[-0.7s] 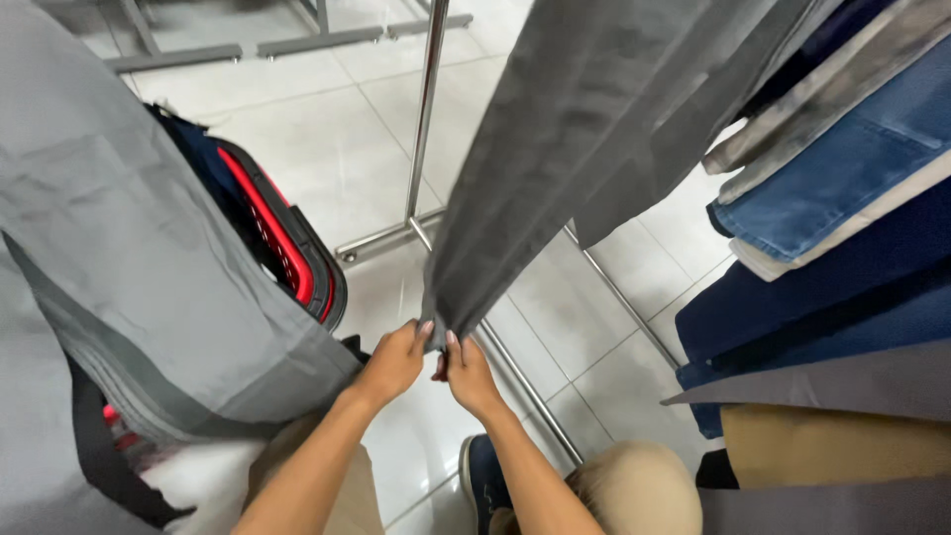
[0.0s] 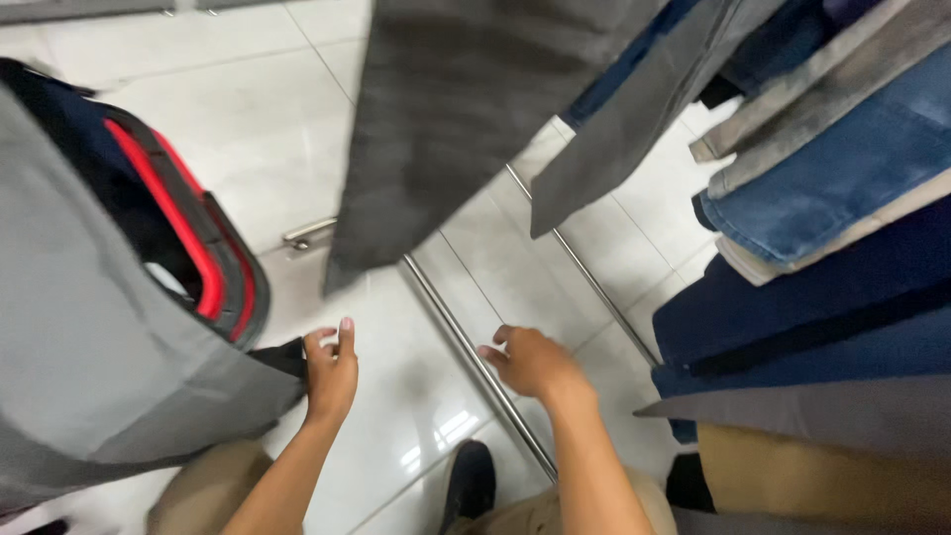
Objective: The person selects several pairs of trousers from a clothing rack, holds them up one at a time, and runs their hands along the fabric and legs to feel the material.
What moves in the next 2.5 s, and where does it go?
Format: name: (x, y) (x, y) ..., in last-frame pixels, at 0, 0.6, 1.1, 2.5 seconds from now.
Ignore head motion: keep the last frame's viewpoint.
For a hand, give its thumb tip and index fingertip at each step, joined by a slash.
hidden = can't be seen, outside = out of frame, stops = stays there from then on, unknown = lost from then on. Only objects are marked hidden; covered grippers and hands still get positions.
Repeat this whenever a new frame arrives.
gray trousers: (498, 82) (630, 128) (604, 188) (789, 176)
left hand: (348, 322)/(336, 334) (559, 224)/(554, 217) (501, 315)/(508, 321) (553, 333)/(535, 359)
right hand: (488, 351)/(499, 346) (596, 323)/(588, 332) (597, 296)/(604, 297) (632, 382)/(615, 433)

